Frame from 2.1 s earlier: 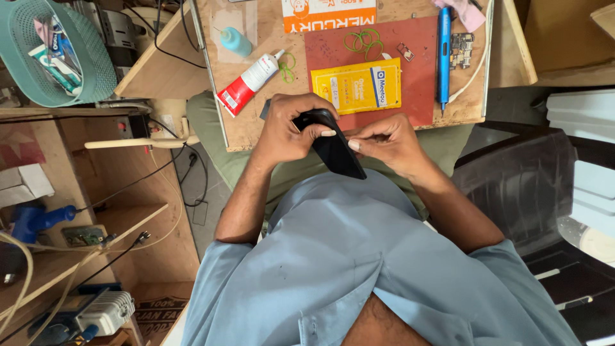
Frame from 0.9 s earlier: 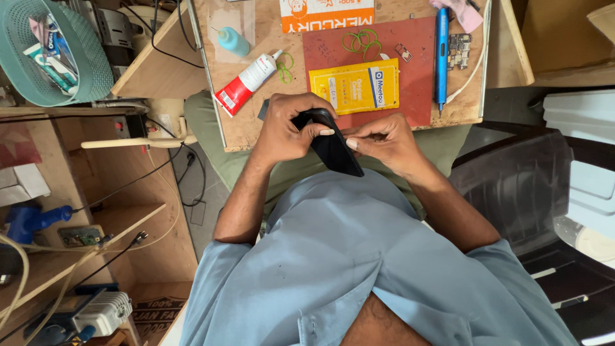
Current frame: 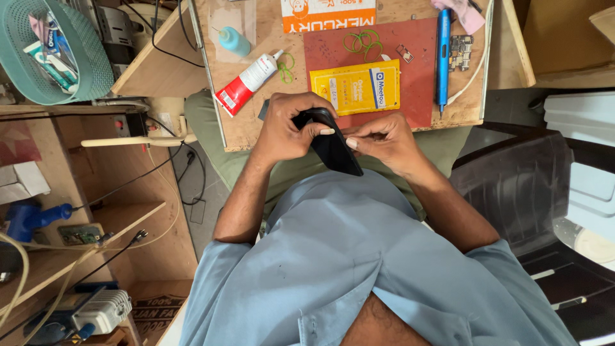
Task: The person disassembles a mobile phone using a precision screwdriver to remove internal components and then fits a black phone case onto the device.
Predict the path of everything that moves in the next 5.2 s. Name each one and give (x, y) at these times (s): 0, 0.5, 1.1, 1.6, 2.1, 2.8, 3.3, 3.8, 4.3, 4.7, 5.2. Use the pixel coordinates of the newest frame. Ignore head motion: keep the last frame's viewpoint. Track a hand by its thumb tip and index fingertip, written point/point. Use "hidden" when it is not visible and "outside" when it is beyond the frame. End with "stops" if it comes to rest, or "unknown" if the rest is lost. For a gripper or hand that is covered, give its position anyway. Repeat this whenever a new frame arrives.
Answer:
left hand: (330, 127)/(329, 116) (328, 127)/(328, 116) (330, 127)/(329, 115) (327, 126)/(328, 115) (331, 127)/(329, 114) (333, 126)/(329, 114) (331, 125)/(330, 115) (332, 125)/(328, 113) (333, 122)/(334, 109) (333, 120)/(335, 110) (331, 117)/(333, 102)
right hand: (352, 140)/(347, 137) (352, 141)/(346, 136) (352, 141)/(347, 135) (351, 140)/(346, 134) (352, 139)/(346, 135) (352, 140)/(347, 135) (352, 140)/(346, 135) (361, 128)/(349, 130) (357, 134)/(322, 142) (356, 134)/(322, 141) (356, 133)/(320, 137)

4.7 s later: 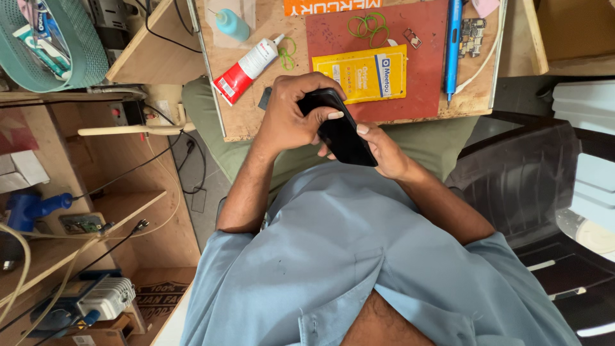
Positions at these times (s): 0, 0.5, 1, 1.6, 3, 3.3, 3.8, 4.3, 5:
black smartphone: (339, 130) (339, 126) (334, 104) (338, 85) (337, 63) (334, 64) (342, 80) (358, 98) (338, 46)
left hand: (335, 109)/(337, 99) (333, 106)/(335, 91) (329, 75)/(327, 60) (326, 78)/(323, 63) (337, 79)/(336, 70) (334, 81)/(332, 67) (331, 98)/(325, 90) (335, 103)/(337, 89) (322, 33)/(316, 28)
right hand: (359, 124)/(323, 132) (359, 123)/(322, 127) (358, 117)/(346, 101) (364, 107)/(363, 82) (342, 118)/(362, 67) (361, 111)/(365, 72) (386, 95)/(393, 96) (383, 95)/(386, 84) (367, 57)/(365, 52)

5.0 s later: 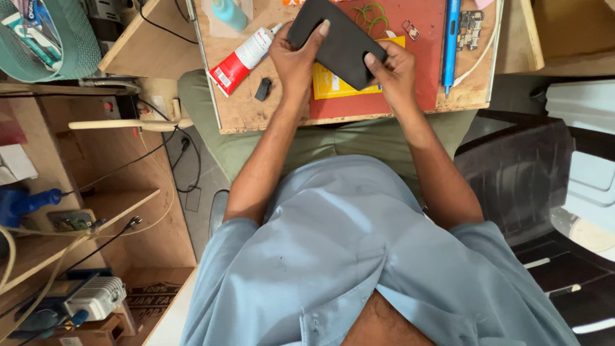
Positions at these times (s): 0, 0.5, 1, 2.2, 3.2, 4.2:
black smartphone: (338, 43) (344, 45) (346, 55) (345, 51) (365, 48) (346, 52)
left hand: (322, 30)/(317, 24) (337, 37)/(329, 21) (346, 29)/(339, 26) (367, 60)/(330, 7) (375, 77)/(366, 13) (343, 48)/(335, 11)
right hand: (368, 55)/(366, 50) (365, 70)/(362, 53) (369, 80)/(358, 63) (363, 14)/outside (412, 34)/(406, 16) (359, 86)/(353, 53)

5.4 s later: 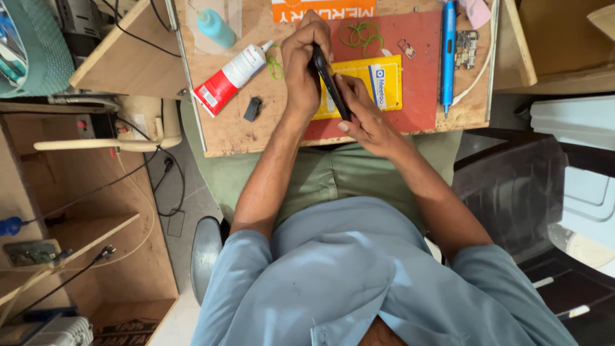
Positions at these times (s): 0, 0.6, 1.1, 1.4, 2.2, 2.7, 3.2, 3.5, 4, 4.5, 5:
black smartphone: (331, 82) (354, 55) (364, 59) (367, 66) (373, 84) (357, 70) (361, 72) (358, 73) (358, 72) (359, 54) (356, 62)
black phone back cover: (333, 81) (358, 55) hidden hidden hidden hidden hidden hidden (358, 68) (372, 52) (363, 61)
left hand: (312, 52)/(322, 61) (338, 46)/outside (375, 93)/(364, 11) (377, 100)/(369, 23) (374, 102)/(409, 50) (335, 39)/(328, 6) (340, 41)/(342, 25) (339, 43)/(330, 19) (344, 39)/(341, 27) (377, 72)/(339, 7) (362, 75)/(349, 26)
right hand: (340, 124)/(340, 80) (354, 106)/(361, 66) (397, 81)/(400, 51) (400, 86)/(422, 45) (416, 74)/(415, 63) (397, 105)/(399, 96) (378, 61)/(383, 59) (333, 12)/(341, 10) (380, 106)/(371, 77) (378, 94)/(363, 72) (370, 94)/(359, 70)

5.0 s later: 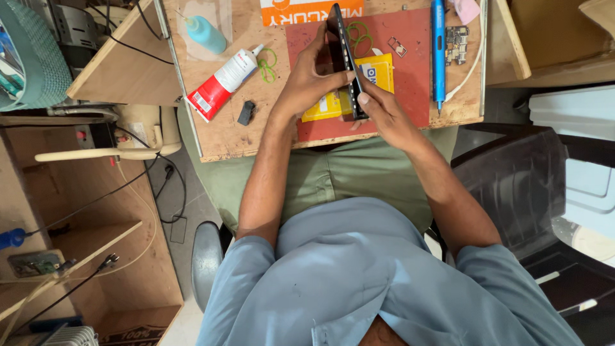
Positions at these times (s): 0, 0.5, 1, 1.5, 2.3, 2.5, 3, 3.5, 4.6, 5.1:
black smartphone: (346, 62) (344, 64) (355, 57) (361, 56) (354, 47) (338, 47) (308, 58) (293, 68) (354, 85) (349, 85)
black phone back cover: (350, 62) (345, 63) (365, 57) (374, 54) (368, 43) (345, 45) (385, 24) (327, 16) (331, 14) (326, 34)
blue precision screwdriver: (438, 52) (438, 52) (438, 52) (438, 52) (438, 52) (438, 52) (438, 52) (438, 52) (438, 52) (421, 58)
left hand: (352, 76)/(337, 28) (347, 79)/(330, 25) (366, 95)/(333, 7) (369, 99)/(342, 7) (362, 87)/(326, 5) (355, 66)/(305, 1) (312, 60)/(311, 25) (294, 66)/(283, 40) (332, 92)/(326, 53) (324, 121)/(327, 63)
right hand: (360, 94)/(349, 71) (356, 93)/(352, 53) (387, 54)/(395, 15) (392, 46)/(386, 17) (394, 37)/(399, 2) (351, 84)/(352, 42) (408, 10)/(410, 4) (406, 13)/(411, 6) (363, 1)/outside (430, 44)/(445, 21)

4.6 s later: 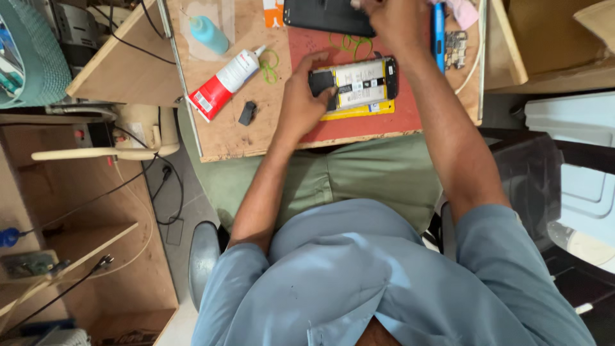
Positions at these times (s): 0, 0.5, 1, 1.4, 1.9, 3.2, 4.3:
black smartphone: (354, 84) (349, 83) (348, 88) (348, 89) (345, 92) stops
black phone back cover: (332, 13) (326, 32) (326, 32) (326, 32) (325, 35) (330, 41) (330, 41)
blue precision screwdriver: (439, 43) (434, 56) (406, 39) (390, 37) (363, 53) (368, 46) (365, 68)
left hand: (332, 92)/(326, 53) (324, 120)/(326, 63) (326, 125)/(327, 64) (326, 117)/(328, 67) (332, 86)/(307, 37) (305, 77)/(314, 59) (310, 67)/(306, 58)
right hand: (363, 2)/outside (429, 45)/(443, 22) (435, 30)/outside (403, 36)/outside (350, 56)/(383, 18) (354, 47)/(391, 12) (355, 69)/(391, 34)

